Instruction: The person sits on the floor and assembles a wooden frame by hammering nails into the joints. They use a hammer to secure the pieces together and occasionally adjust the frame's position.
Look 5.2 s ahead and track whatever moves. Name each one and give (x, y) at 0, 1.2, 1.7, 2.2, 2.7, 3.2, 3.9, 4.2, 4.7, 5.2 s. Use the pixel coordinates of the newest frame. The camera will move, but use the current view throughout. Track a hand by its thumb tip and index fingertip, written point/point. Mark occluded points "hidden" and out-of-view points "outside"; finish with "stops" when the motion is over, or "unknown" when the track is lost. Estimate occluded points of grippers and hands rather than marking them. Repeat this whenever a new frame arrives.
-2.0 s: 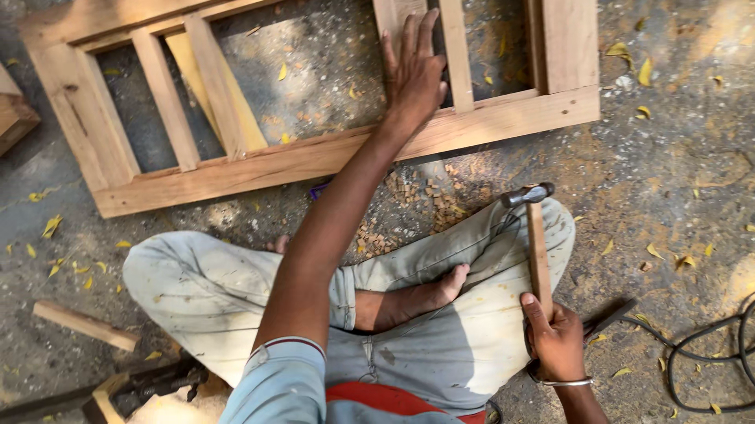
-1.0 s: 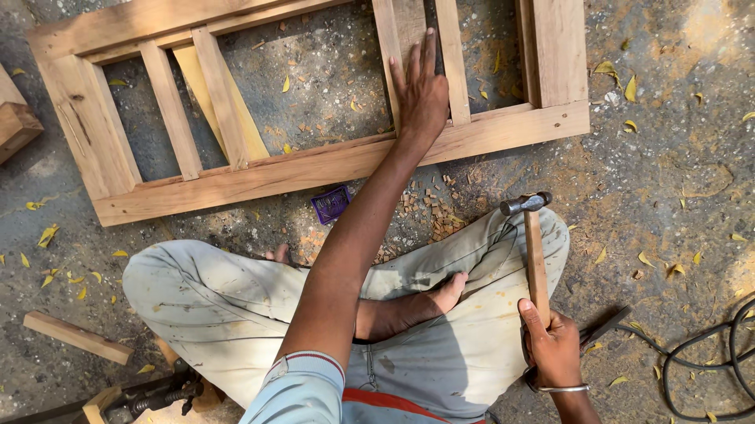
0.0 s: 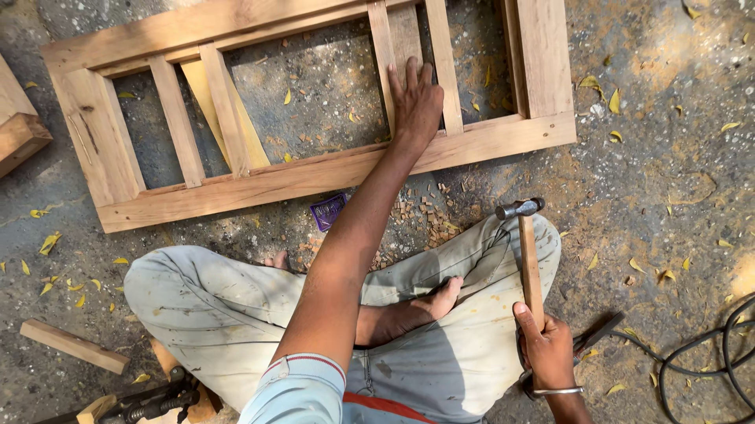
ball-peen hammer with wooden handle: (530, 264) (532, 263) (532, 263) (534, 267) (534, 266) (534, 267) (562, 229) (622, 157) (534, 163) (537, 164)
left hand: (426, 103)/(428, 112) (424, 99)/(429, 106) (418, 102)/(424, 109) (422, 102)/(424, 104) (409, 94)/(410, 91) (440, 114)/(446, 113) (456, 129)/(461, 127) (455, 128)/(462, 125) (458, 134)/(462, 120) (458, 134)/(461, 102)
right hand: (519, 305)/(527, 338) (520, 305)/(526, 337) (521, 303)/(527, 337) (523, 305)/(531, 337) (522, 304)/(529, 335) (521, 305)/(528, 337) (550, 277)/(553, 299) (567, 207)/(572, 214) (545, 197)/(572, 211) (550, 191)/(577, 206)

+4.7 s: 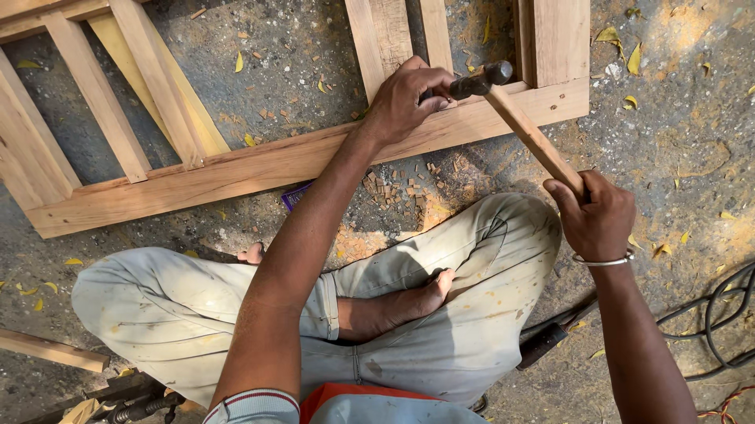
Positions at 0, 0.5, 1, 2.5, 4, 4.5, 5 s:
ball-peen hammer with wooden handle: (537, 141) (540, 141) (533, 139) (551, 140) (534, 133) (573, 142) (531, 129)
left hand: (450, 107)/(454, 92) (450, 107)/(453, 68) (449, 106)/(453, 67) (416, 104)/(446, 75) stops
right hand: (547, 182)/(576, 197) (553, 174)/(581, 190) (550, 174)/(579, 193) (570, 174)/(584, 186) (560, 170)/(583, 178) (573, 169)/(587, 171) (564, 170)/(585, 177)

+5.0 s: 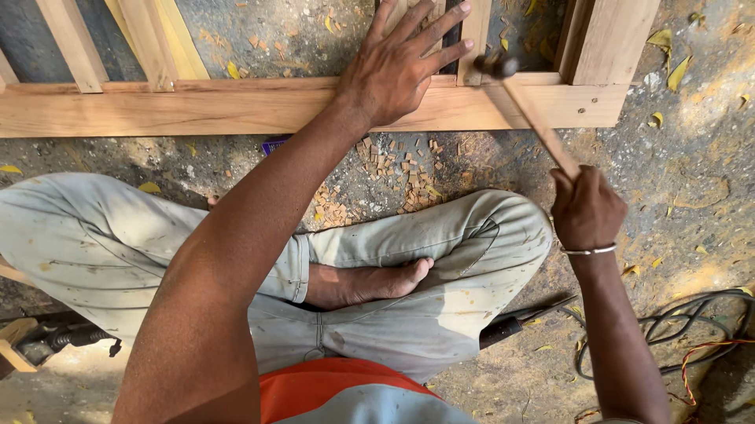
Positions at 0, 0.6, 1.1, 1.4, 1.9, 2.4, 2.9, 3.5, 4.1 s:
wooden frame with crossbars: (281, 21) (281, 21) (281, 21) (281, 21) (281, 21) (230, 35) (175, 129) outside outside
ball-peen hammer with wooden handle: (538, 125) (532, 138) (564, 136) (558, 130) (580, 179) (510, 272) (495, 284) (495, 268) (503, 253)
left hand: (425, 69)/(465, 47) (433, 71)/(467, 44) (426, 67)/(467, 43) (430, 67)/(469, 43) (424, 68)/(443, 9) (252, 133)/(229, 69) (174, 159)/(152, 106) outside unknown
right hand: (559, 176)/(577, 187) (560, 174)/(577, 185) (565, 171)/(584, 179) (562, 170)/(577, 181) (551, 228)/(550, 244) (482, 280)/(473, 283) (471, 292)/(459, 299) (471, 284)/(464, 285) (467, 270)/(468, 274)

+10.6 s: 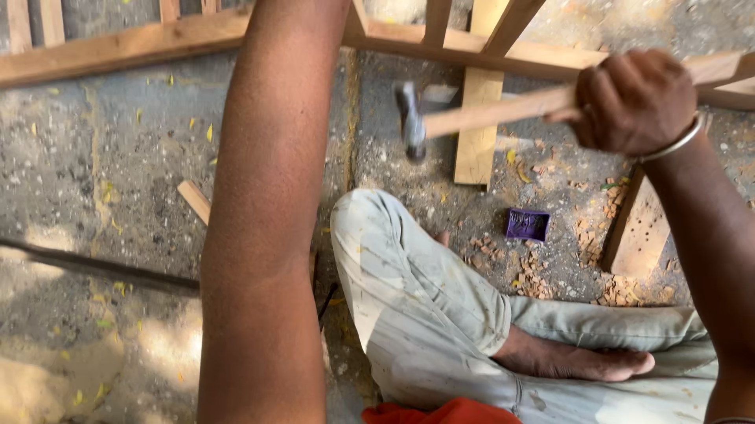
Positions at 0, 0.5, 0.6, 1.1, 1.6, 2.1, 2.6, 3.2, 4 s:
wooden frame with crossbars: hidden hidden hidden (615, 15) (636, 4) (634, 1) (629, 13) outside outside
ball-peen hammer with wooden handle: (537, 106) (571, 202) (578, 219) (575, 258) (597, 258) (604, 269) (600, 266) (614, 255) outside
right hand: (558, 105)/(604, 90) (583, 214)/(611, 212) (589, 233)/(615, 232) (586, 276)/(610, 273) (604, 277)/(626, 280) (604, 279)/(626, 280) (601, 276)/(623, 276) (615, 264)/(633, 272) outside/(744, 270)

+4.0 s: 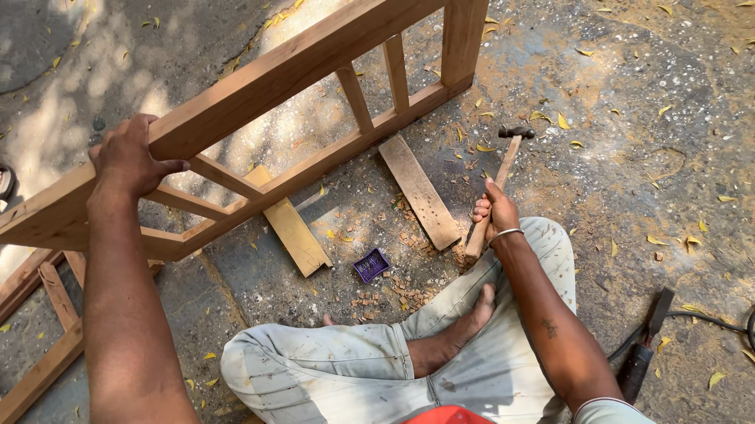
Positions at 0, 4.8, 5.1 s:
wooden frame with crossbars: (283, 127) hidden (326, 218)
ball-peen hammer with wooden handle: (500, 183) (480, 199) (480, 199)
right hand: (487, 173)/(485, 191) (449, 239)/(459, 236) (472, 257)/(451, 254)

